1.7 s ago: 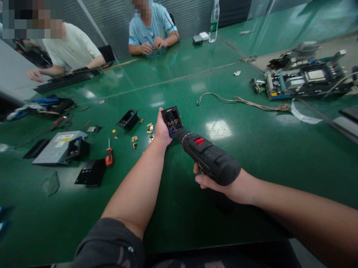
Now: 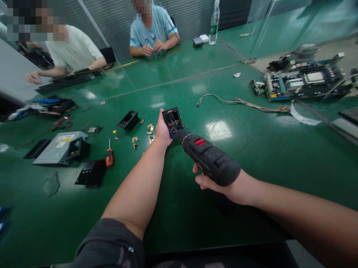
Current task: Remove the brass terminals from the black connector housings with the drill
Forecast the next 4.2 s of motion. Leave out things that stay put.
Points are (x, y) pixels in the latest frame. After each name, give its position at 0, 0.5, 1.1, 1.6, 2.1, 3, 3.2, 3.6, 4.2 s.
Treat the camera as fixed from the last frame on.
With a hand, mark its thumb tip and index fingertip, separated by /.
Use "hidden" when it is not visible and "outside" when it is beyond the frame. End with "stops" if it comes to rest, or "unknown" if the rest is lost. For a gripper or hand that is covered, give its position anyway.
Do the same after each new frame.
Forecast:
right hand: (191, 183)/(187, 161) (191, 182)/(185, 156) (191, 181)/(186, 151) (191, 181)/(186, 152) unknown

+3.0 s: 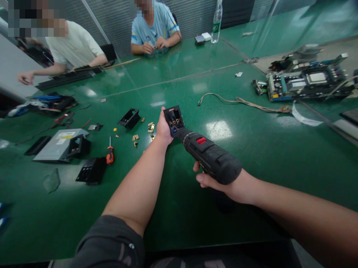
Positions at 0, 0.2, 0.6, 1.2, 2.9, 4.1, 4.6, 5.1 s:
right hand: (193, 179)/(188, 147) (192, 180)/(188, 148) (193, 179)/(188, 146) (193, 179)/(188, 147) (193, 179)/(188, 155) (193, 178)/(189, 147) (193, 179)/(189, 152) (192, 179)/(187, 150)

